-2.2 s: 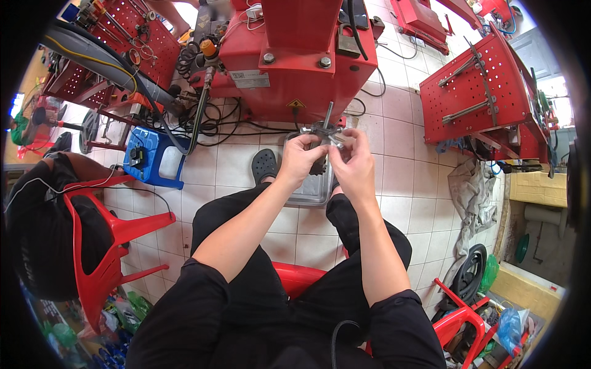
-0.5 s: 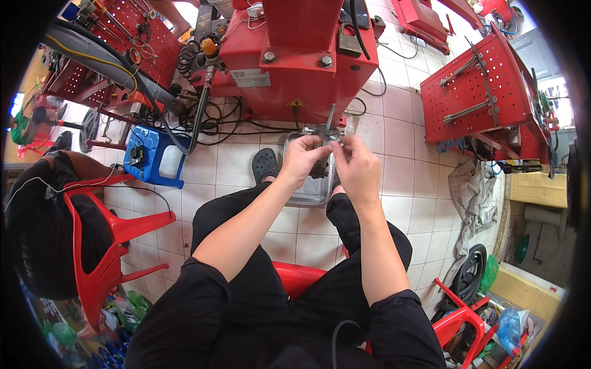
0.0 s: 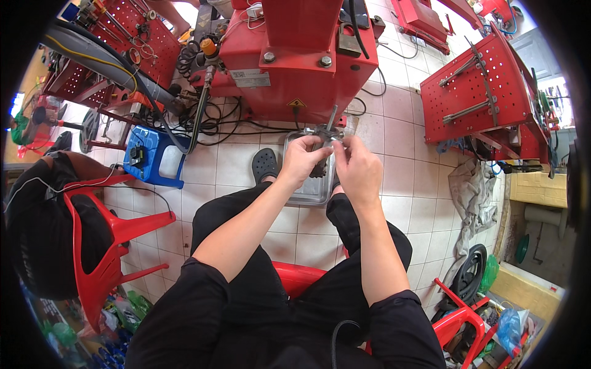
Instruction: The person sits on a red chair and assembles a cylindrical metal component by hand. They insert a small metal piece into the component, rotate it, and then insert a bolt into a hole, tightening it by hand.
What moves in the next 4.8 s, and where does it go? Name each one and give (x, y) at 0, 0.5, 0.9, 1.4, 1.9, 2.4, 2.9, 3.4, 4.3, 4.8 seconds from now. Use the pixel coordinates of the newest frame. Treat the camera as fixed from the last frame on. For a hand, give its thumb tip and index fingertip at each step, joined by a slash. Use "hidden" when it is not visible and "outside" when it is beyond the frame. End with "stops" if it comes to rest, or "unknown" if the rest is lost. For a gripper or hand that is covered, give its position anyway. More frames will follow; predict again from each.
cylindrical metal puller with threaded rod and side bolts: (323, 146) (325, 144) (324, 144) (324, 143) (325, 142) (325, 141) (326, 141) (324, 140) (325, 139) (324, 131)
left hand: (330, 149)/(328, 144) (331, 150)/(327, 145) (333, 150)/(329, 145) (330, 149)/(326, 144) (331, 150)/(326, 145) (330, 151)/(325, 145) (331, 151)/(325, 146) (332, 148)/(326, 144) (332, 148)/(325, 144) (331, 146)/(328, 128)

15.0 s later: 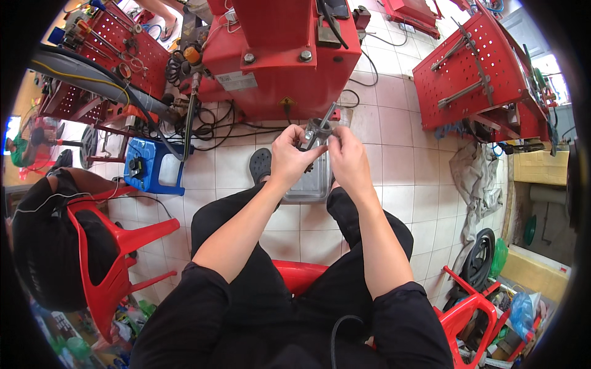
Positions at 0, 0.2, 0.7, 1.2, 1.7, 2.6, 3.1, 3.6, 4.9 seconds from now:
cylindrical metal puller with threaded rod and side bolts: (316, 140) (315, 143) (308, 142) (307, 140) (307, 145) (335, 137) (343, 136) (342, 134) (344, 130)
left hand: (322, 146)/(303, 143) (324, 146)/(302, 143) (308, 127)/(307, 126) (295, 122)/(315, 123) (296, 123)/(322, 130) (322, 146)/(315, 126) (317, 139)/(321, 145) (322, 139)/(321, 147) (315, 127)/(317, 134)
right hand: (335, 136)/(335, 134) (334, 134)/(335, 135) (334, 131)/(337, 127) (330, 132)/(334, 126) (321, 135)/(318, 133) (315, 152)/(329, 126) (336, 145)/(350, 121) (337, 144)/(351, 119) (324, 137)/(344, 121)

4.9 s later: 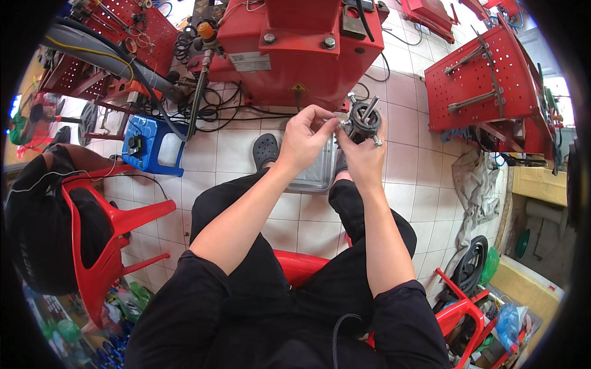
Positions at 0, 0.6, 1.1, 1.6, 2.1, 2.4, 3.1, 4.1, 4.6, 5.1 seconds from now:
cylindrical metal puller with threaded rod and side bolts: (361, 123) (353, 133) (349, 136) (325, 139) (323, 136) (313, 133) (305, 125) (298, 124) (305, 129) (298, 132)
left hand: (332, 117)/(333, 123) (322, 106)/(332, 116) (328, 111)/(338, 123) (334, 120)/(339, 130) (339, 139)/(339, 133) (324, 124)/(328, 124) (320, 122)/(312, 118) (303, 101)/(304, 111) (296, 108)/(307, 116) (283, 112)/(306, 121)
right hand: (340, 128)/(361, 113) (340, 129)/(343, 127) (338, 130)/(336, 124) (333, 135)/(333, 127) (339, 143)/(339, 121) (349, 127)/(352, 124) (362, 114)/(361, 123) (366, 118)/(361, 125) (323, 158)/(324, 157) (309, 154)/(310, 153)

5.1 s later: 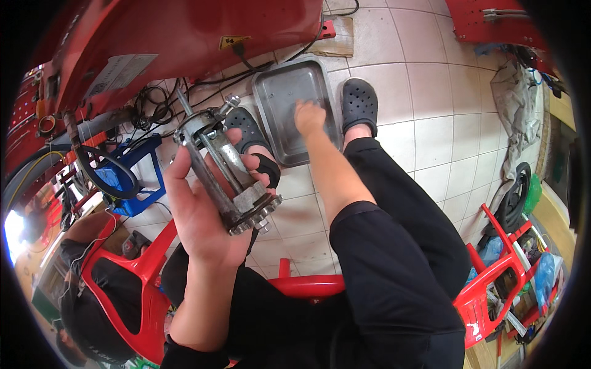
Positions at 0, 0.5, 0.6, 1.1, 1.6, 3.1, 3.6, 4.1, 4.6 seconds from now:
cylindrical metal puller with threaded rod and side bolts: (224, 171) (231, 175) (232, 173) (231, 171) (233, 172) (227, 177) (227, 181) (234, 176) (266, 172)
left hand: (177, 154)/(236, 131) (183, 157)/(244, 133) (183, 157)/(244, 133) (187, 152)/(246, 137) (184, 156)/(245, 134) (179, 158)/(238, 138) (178, 160)/(239, 140) (193, 155)/(249, 137) (234, 141)/(272, 131)
right hand: (300, 109)/(302, 105) (313, 107)/(316, 106) (314, 102)/(318, 101) (312, 100)/(315, 97) (309, 99)/(312, 96) (289, 101)/(290, 93) (288, 103)/(288, 97) (285, 104)/(285, 101) (313, 56)/(314, 60)

